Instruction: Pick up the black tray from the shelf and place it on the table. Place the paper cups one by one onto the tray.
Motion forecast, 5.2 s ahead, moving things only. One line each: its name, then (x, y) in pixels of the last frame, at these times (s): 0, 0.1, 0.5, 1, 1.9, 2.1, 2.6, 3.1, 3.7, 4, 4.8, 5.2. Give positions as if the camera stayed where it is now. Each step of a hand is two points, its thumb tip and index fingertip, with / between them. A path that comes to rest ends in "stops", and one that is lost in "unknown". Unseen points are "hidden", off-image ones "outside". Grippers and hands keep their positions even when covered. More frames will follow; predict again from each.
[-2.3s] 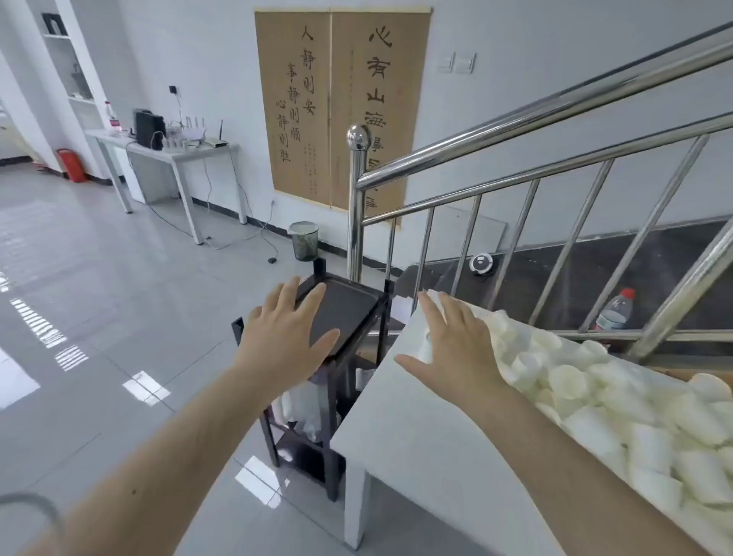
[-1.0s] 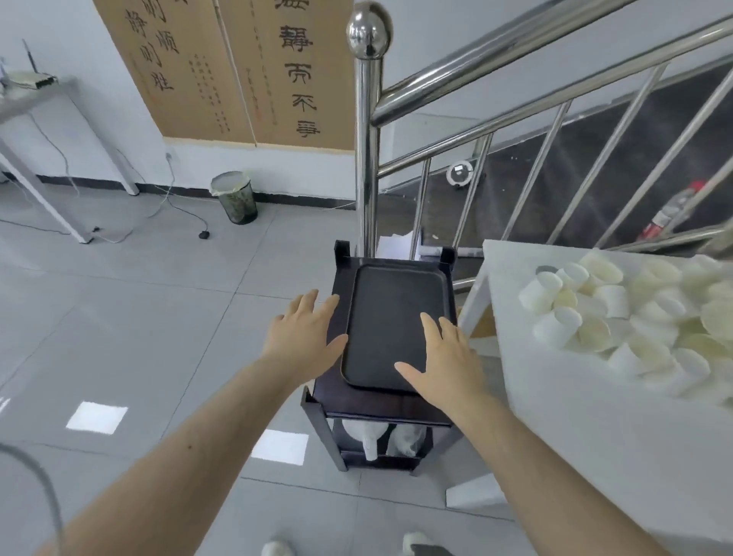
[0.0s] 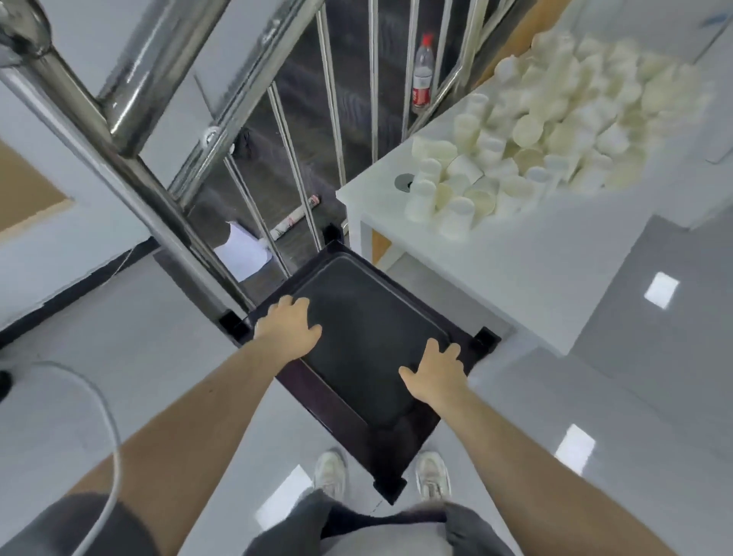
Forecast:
black tray: (360, 336) (360, 336) (360, 336) (370, 332) (545, 338) (555, 318) (546, 280) (533, 286) (519, 288) (518, 281) stops
left hand: (318, 323)/(305, 299) (315, 312)/(305, 291) (313, 303)/(305, 291) (301, 280)/(303, 270) (463, 327)/(466, 317) (484, 308)/(481, 288) (496, 281)/(483, 268) (524, 315)/(494, 304) (524, 317)/(497, 308) (520, 307)/(512, 304) (528, 259)/(495, 257) (515, 223)/(486, 211)
right hand: (402, 367)/(432, 344) (399, 368)/(429, 352) (417, 388)/(438, 357) (455, 383)/(454, 364) (681, 339)/(670, 339) (685, 307)/(677, 307) (652, 240)/(631, 234) (613, 226)/(594, 224) (594, 229)/(575, 227) (588, 222)/(574, 220) (567, 187)/(557, 181) (549, 183)/(525, 170)

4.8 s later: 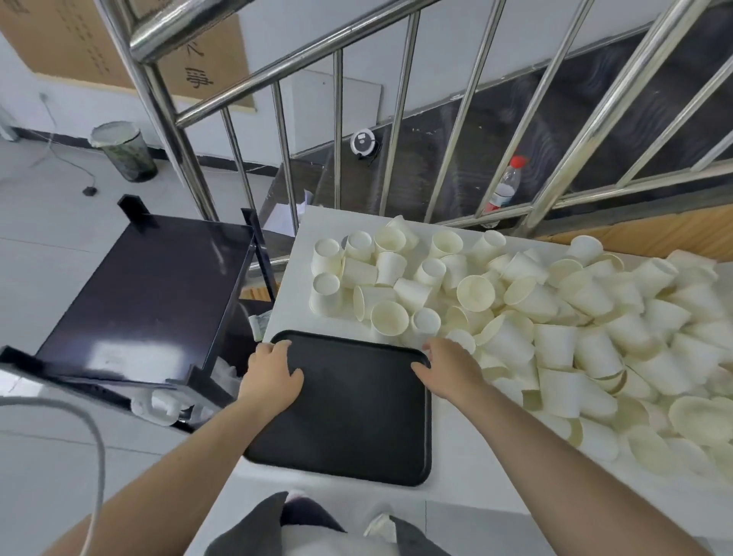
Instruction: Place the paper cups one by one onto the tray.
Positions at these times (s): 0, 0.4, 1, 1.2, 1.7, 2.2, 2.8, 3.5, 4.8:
white paper cup: (325, 293) (325, 293) (324, 283) (314, 282) (309, 316) (296, 332) (294, 337) (290, 338) hidden
white paper cup: (389, 321) (389, 321) (389, 321) (389, 321) (389, 321) (375, 316) (372, 315) (325, 347) (329, 339)
left hand: (297, 367)/(285, 338) (316, 326)/(311, 294) (326, 289)/(324, 266) (315, 283)/(299, 263) (312, 327)/(297, 287) (297, 348)/(296, 304) (295, 353)/(297, 305) (294, 351)/(297, 306) (357, 296)/(373, 284)
right hand: (414, 358)/(424, 348) (389, 331)/(393, 304) (377, 291)/(370, 279) (360, 288)/(364, 279) (327, 308)/(320, 309) (360, 320)/(352, 295) (367, 328)/(367, 290) (321, 363)/(319, 315) (420, 328)/(422, 304)

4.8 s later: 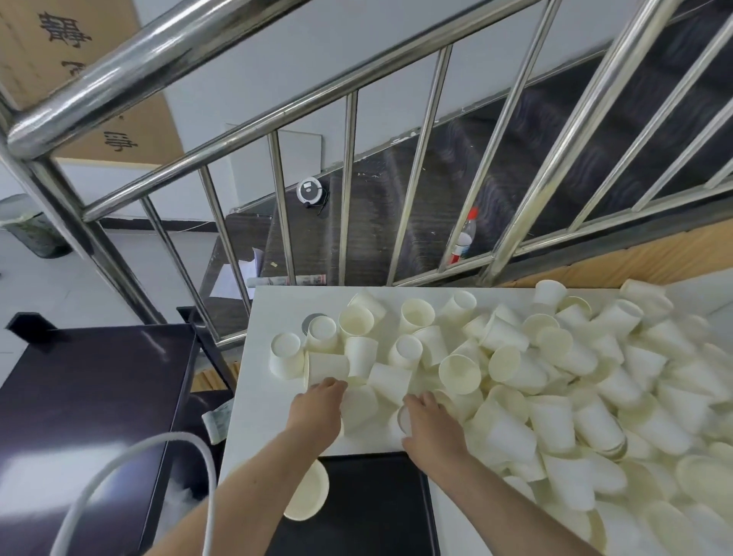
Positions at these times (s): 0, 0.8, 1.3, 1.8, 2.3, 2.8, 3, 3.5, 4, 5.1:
white paper cup: (355, 407) (324, 422) (326, 422) (328, 422) (329, 422) (352, 427) (362, 459) (354, 486) stops
white paper cup: (407, 422) (389, 415) (379, 399) (377, 418) (387, 424) (395, 428) (408, 457) (407, 489) (408, 487) (407, 482)
white paper cup: (326, 369) (326, 369) (326, 369) (326, 369) (326, 369) (326, 369) (326, 369) (326, 369) (326, 369) (304, 378)
left hand: (329, 402)/(345, 380) (311, 402)/(310, 391) (382, 415)/(359, 362) (380, 438)/(374, 375) (338, 434)/(336, 386) (366, 439)/(361, 384) (376, 477)/(374, 415) (364, 513)/(363, 437) (369, 512)/(362, 433) (320, 382)/(321, 368)
right hand: (407, 432)/(404, 398) (396, 397)/(402, 399) (403, 392)/(394, 400) (396, 415)/(385, 402) (392, 421)/(397, 392) (390, 446)/(381, 392) (400, 476)/(390, 417) (397, 512)/(388, 440) (397, 512)/(389, 436) (399, 391)/(396, 383)

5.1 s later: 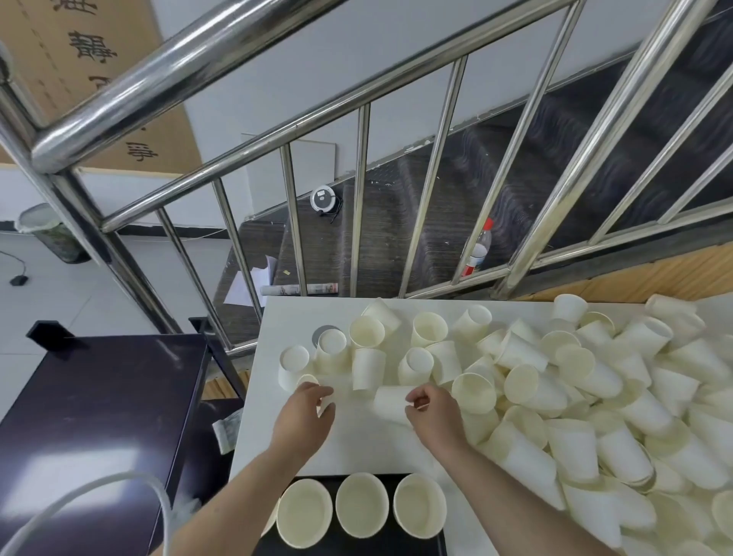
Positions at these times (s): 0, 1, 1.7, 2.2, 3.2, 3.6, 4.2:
white paper cup: (314, 393) (326, 414) (288, 422) (252, 469) (266, 489) (263, 505) (263, 505)
white paper cup: (395, 404) (383, 413) (359, 427) (311, 489) (307, 497) stops
left hand: (330, 399)/(331, 384) (342, 431)/(335, 378) (297, 442)/(293, 384) (257, 512)/(253, 436) (263, 536)/(271, 452) (292, 437)/(287, 393) (296, 378)/(306, 338)
right hand: (411, 410)/(407, 401) (381, 441)/(368, 395) (352, 454)/(342, 393) (300, 536)/(286, 455) (297, 546)/(287, 464) (332, 440)/(337, 394) (354, 400)/(357, 365)

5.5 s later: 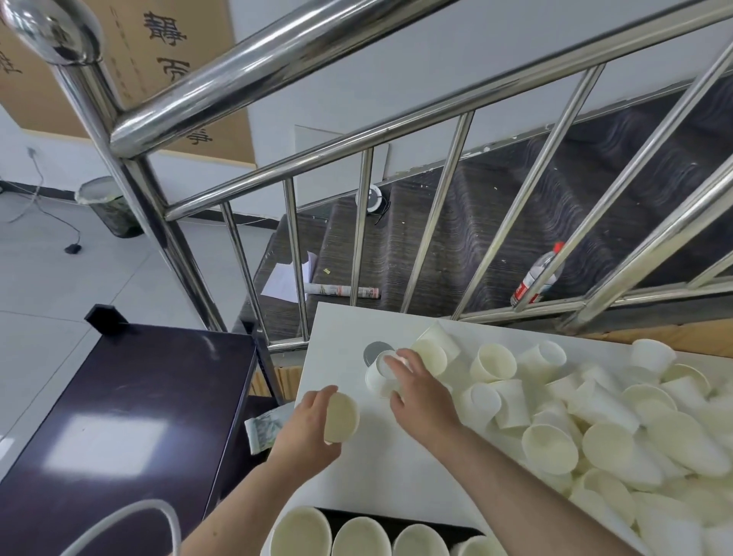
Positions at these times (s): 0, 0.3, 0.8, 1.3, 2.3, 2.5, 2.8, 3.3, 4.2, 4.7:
white paper cup: (337, 417) (334, 418) (351, 419) (351, 419) (377, 459) (426, 510) outside outside (416, 549) (416, 549)
white paper cup: (384, 374) (382, 373) (389, 382) (396, 408) (426, 437) (467, 459) (505, 526) outside outside outside
left hand: (339, 437)/(335, 381) (353, 442)/(338, 377) (387, 409)/(357, 350) (403, 429)/(399, 367) (378, 456)/(385, 397) (422, 495)/(425, 421) outside/(457, 482) outside/(449, 523) (432, 504)/(429, 455) (401, 439)/(397, 401)
right hand: (398, 389)/(382, 357) (389, 385)/(382, 360) (412, 364)/(406, 362) (406, 401)/(401, 392) (412, 460)/(420, 402) (457, 490)/(459, 420) outside/(488, 490) outside/(472, 526) (476, 505)/(477, 446) (442, 401)/(442, 374)

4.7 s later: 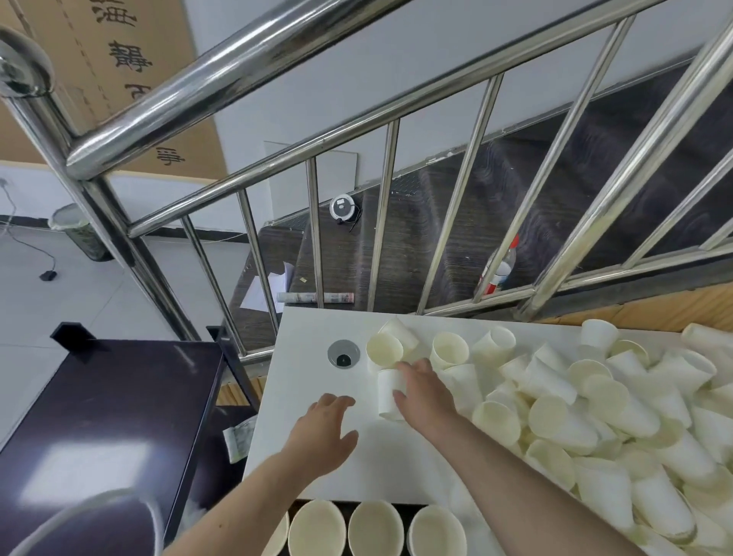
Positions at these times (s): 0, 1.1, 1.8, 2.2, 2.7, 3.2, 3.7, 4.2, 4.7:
white paper cup: (391, 393) (371, 415) (332, 407) (340, 417) (325, 431) (270, 502) (259, 539) (269, 534) (267, 548)
white paper cup: (384, 351) (384, 351) (376, 371) (383, 400) (377, 422) (328, 514) (316, 548) (317, 541) (319, 537)
left hand: (356, 424)/(353, 391) (376, 432)/(367, 375) (340, 418)/(331, 368) (345, 430)/(342, 379) (334, 444)/(326, 387) (284, 522)/(272, 446) outside/(264, 474) outside/(270, 484) (298, 520)/(289, 456)
right hand: (395, 387)/(396, 363) (401, 412)/(387, 375) (386, 385)/(390, 381) (378, 428)/(377, 383) (371, 441)/(356, 389) (324, 541)/(302, 470) outside/(295, 496) outside/(313, 495) (323, 531)/(318, 460)

